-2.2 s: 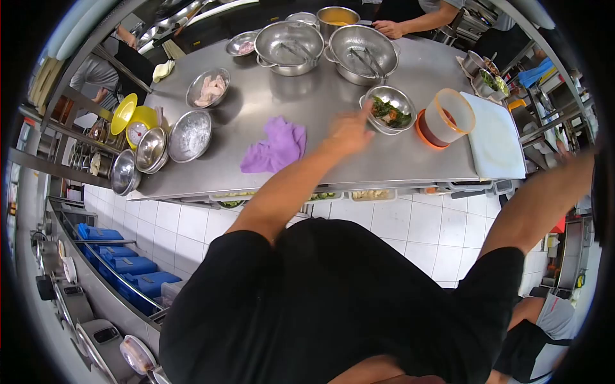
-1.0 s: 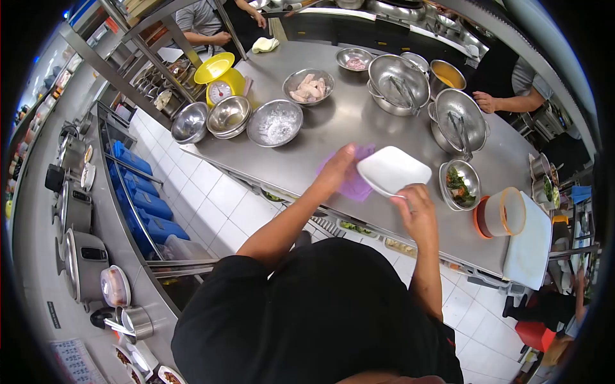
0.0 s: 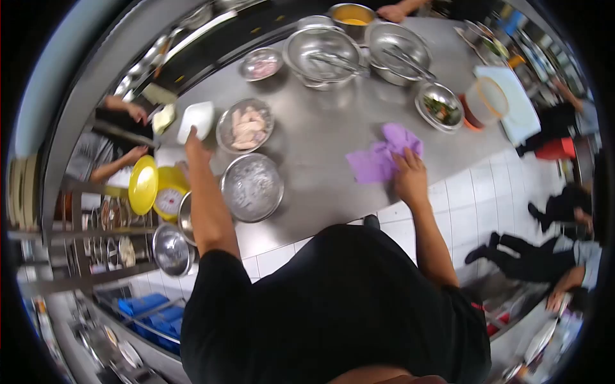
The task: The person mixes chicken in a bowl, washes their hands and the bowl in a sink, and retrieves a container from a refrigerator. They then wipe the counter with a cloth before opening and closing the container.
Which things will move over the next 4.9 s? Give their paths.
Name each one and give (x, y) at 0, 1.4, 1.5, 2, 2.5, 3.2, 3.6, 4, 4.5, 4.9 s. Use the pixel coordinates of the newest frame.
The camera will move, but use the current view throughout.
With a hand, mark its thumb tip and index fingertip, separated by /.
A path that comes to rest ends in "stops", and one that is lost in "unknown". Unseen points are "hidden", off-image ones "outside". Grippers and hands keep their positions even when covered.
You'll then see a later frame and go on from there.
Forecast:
purple cloth: (384, 156) (363, 159) (363, 159) (374, 161) (377, 161) (379, 159) (379, 159) (379, 159) (343, 200) (269, 241)
steel bowl of green vegetables: (440, 107) (320, 124) (310, 125) (324, 123) stops
steel bowl of raw chicken: (245, 127) (253, 107) (259, 103) (264, 89) stops
small steel bowl of pink slices: (261, 65) (261, 65) (261, 65) (260, 60) (237, 51) (389, 111) (394, 105) stops
plastic pitcher of red sauce with orange base: (483, 103) (483, 103) (483, 103) (483, 103) (483, 103) (484, 105) (479, 106) (467, 140) (420, 175) (325, 165)
left hand: (196, 125)/(201, 132) (240, 122)/(243, 122) (245, 116)/(249, 119) (246, 71)/(236, 66) (227, 65)/(230, 68) (376, 115)/(368, 109) (343, 152)/(310, 153) (337, 139)/(315, 140) (329, 218)/(330, 201) (256, 256)/(246, 244)
right hand: (398, 171)/(396, 154) (344, 117)/(341, 106) (335, 119)/(334, 106) (369, 183)/(366, 166) (371, 181)/(369, 166) (490, 119)/(505, 109) (495, 118)/(497, 118) (489, 160)/(492, 155) (450, 198)/(455, 189) (350, 188)/(356, 178)

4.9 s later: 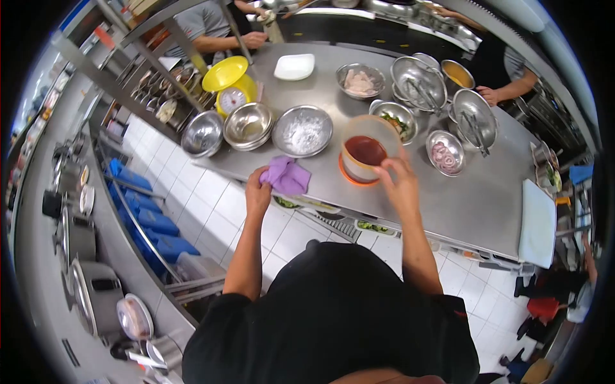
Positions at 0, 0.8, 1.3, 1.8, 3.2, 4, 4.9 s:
purple cloth: (286, 176) (284, 176) (285, 176) (305, 182) (513, 226) hidden hidden
plastic pitcher of red sauce with orange base: (369, 150) (351, 105) (342, 83) (314, 82) (314, 82) (314, 82) hidden
flour-dusted steel bowl: (303, 132) (303, 132) (303, 132) (303, 132) (278, 222) (141, 267) (99, 198)
plain steel mixing bowl: hidden hidden hidden hidden hidden (127, 252) (102, 183)
left hand: (266, 182)/(266, 167) (265, 186)/(269, 170) (266, 184)/(270, 169) (285, 183)/(290, 168) (274, 244)/(270, 233) (151, 282)/(151, 274) (102, 207)/(106, 202)
right hand: (378, 170)/(387, 167) (352, 113)/(360, 104) (341, 85)/(349, 77) (315, 167)/(315, 146) (457, 189)/(456, 177) (286, 233)/(288, 232) (146, 180)/(149, 178)

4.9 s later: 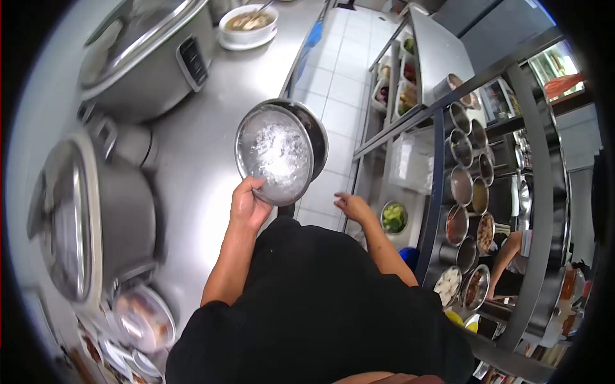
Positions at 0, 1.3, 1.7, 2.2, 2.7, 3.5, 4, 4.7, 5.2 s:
flour-dusted steel bowl: (275, 155) outside outside outside outside outside outside outside outside
plain steel mixing bowl: (312, 136) outside outside (402, 1) outside outside outside hidden hidden
left hand: (261, 181)/(271, 165) outside outside outside outside outside outside outside outside
right hand: (335, 204)/(336, 196) (452, 17)/(457, 19) (459, 46)/(465, 46) (448, 46)/(456, 50) (444, 41)/(456, 48) (459, 37)/(468, 43) (392, 3)/(392, 2) outside outside

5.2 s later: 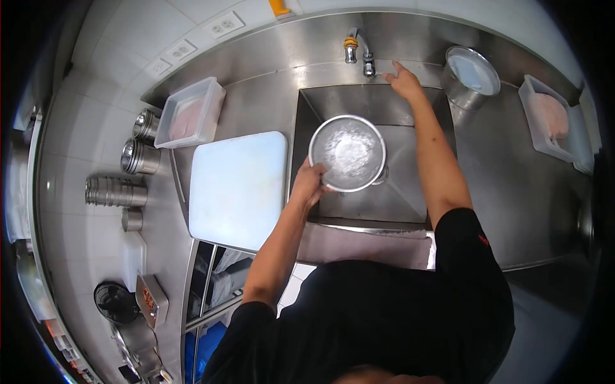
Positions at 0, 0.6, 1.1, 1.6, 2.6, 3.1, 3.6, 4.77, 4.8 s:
flour-dusted steel bowl: (347, 154) (372, 128) (366, 143) (373, 139) (365, 129) (362, 134) (360, 126) (355, 142) (356, 143)
left hand: (326, 168)/(325, 152) (357, 127)/(356, 124) (345, 137)/(342, 137) (354, 134)/(354, 135) (354, 111)/(349, 109) (342, 128)/(340, 114) (344, 119)/(343, 104) (329, 148)/(326, 146) (331, 150)/(328, 148)
right hand: (388, 73)/(390, 63) (375, 117)/(374, 112) (355, 156)/(349, 149) (361, 132)/(364, 125) (377, 163)/(370, 154) (348, 162)/(344, 148) (355, 166)/(350, 140) (371, 124)/(377, 129) (371, 122)/(373, 134)

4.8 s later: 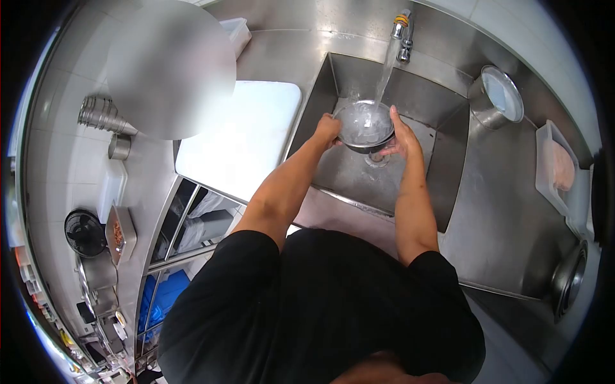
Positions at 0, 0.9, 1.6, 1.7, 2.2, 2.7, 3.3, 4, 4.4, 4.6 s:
flour-dusted steel bowl: (366, 124) (372, 138) (337, 158) (338, 164) (342, 165) (343, 171) (338, 149) (354, 154) (349, 159) (350, 162)
plain steel mixing bowl: (368, 146) (386, 148) (367, 123) (371, 127) (366, 132) (383, 135) (365, 127) (361, 156) (353, 161) (354, 164)
chrome faucet with orange band: (404, 34) (404, 34) (404, 34) (404, 34) (404, 34) (404, 34) (404, 34) (406, 37) (416, 23) (416, 23)
left hand: (339, 122)/(337, 120) (372, 119)/(384, 115) (324, 147)/(339, 134) (326, 151)/(339, 140) (330, 157)/(341, 146) (328, 165)/(341, 152) (331, 125)/(331, 115) (346, 139)/(352, 130) (327, 151)/(324, 148) (327, 166)/(324, 162)
right hand: (389, 110)/(386, 120) (390, 137)/(398, 130) (386, 131)/(391, 117) (390, 127)/(391, 111) (378, 127)/(367, 114) (402, 133)/(401, 116) (383, 128)/(379, 112) (403, 67)/(410, 50) (423, 75)/(425, 66) (411, 97)/(413, 85)

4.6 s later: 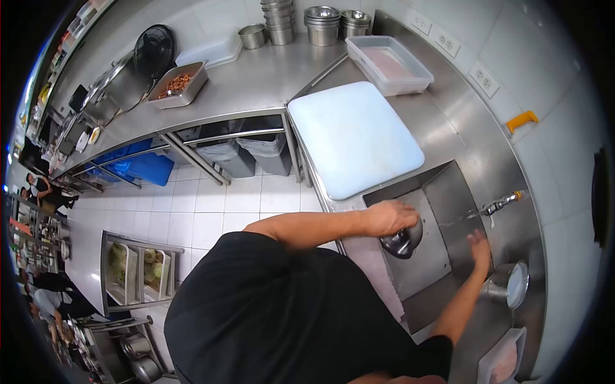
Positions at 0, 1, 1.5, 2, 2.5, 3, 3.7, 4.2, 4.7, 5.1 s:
flour-dusted steel bowl: (401, 235) (428, 255) (338, 102) (272, 103) (318, 0) (318, 0) hidden hidden hidden hidden
plain steel mixing bowl: (403, 239) (429, 257) (339, 102) (271, 102) (317, 3) (317, 3) hidden hidden hidden hidden
left hand: (406, 226)/(407, 223) (217, 197)/(214, 192) (204, 255)/(208, 258) (203, 234)/(202, 235) (197, 194)/(201, 198) (190, 209)/(191, 213) (203, 267)/(209, 270) (178, 238)/(183, 245) (175, 229)/(182, 237) (173, 247)/(179, 252)
right hand: (470, 237)/(476, 231) (436, 256)/(448, 245) (321, 95)/(327, 81) (274, 67)/(267, 59) outside (225, 19)/(230, 14) (224, 165)/(229, 166) (173, 169)/(174, 169) (171, 166)/(173, 168) (162, 188)/(165, 189)

